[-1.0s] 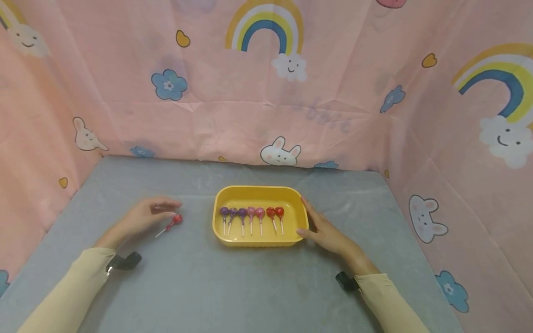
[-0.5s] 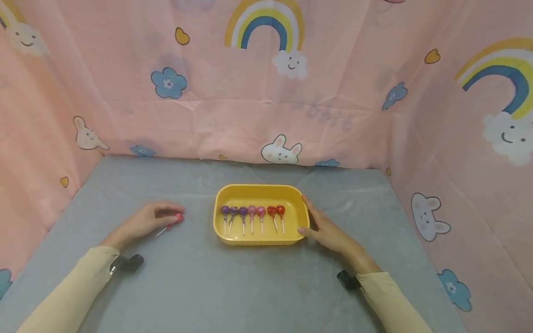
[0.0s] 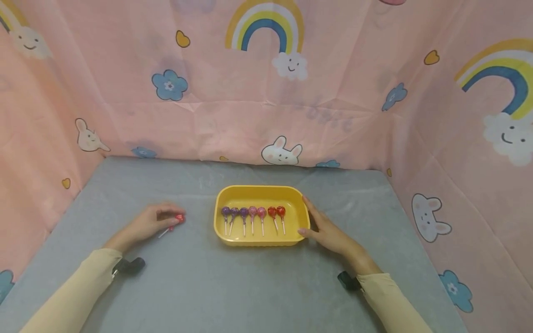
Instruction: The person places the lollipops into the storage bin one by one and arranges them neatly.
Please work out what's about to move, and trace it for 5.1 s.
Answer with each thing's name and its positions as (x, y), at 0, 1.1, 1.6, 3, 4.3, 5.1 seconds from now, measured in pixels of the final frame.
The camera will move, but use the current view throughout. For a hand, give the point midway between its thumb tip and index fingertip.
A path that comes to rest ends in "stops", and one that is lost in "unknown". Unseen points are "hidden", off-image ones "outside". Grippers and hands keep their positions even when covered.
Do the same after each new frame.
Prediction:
red lollipop: (178, 220) (180, 223) (180, 222) (215, 175) (278, 175) (292, 194)
left hand: (192, 216) (193, 219) (192, 220) (224, 173) (286, 175) (301, 193)

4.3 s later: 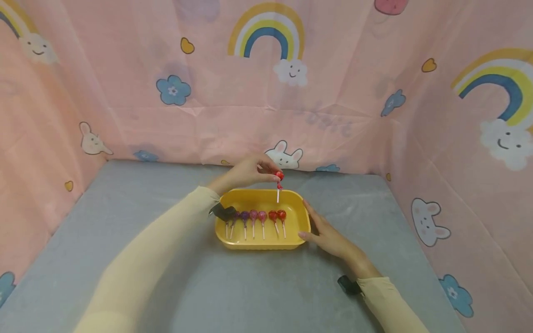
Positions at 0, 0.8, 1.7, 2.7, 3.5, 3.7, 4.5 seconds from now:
red lollipop: (279, 179) (292, 198) (296, 207) (291, 215) stops
left hand: (287, 178) (301, 196) (304, 205) (300, 213) (298, 215) stops

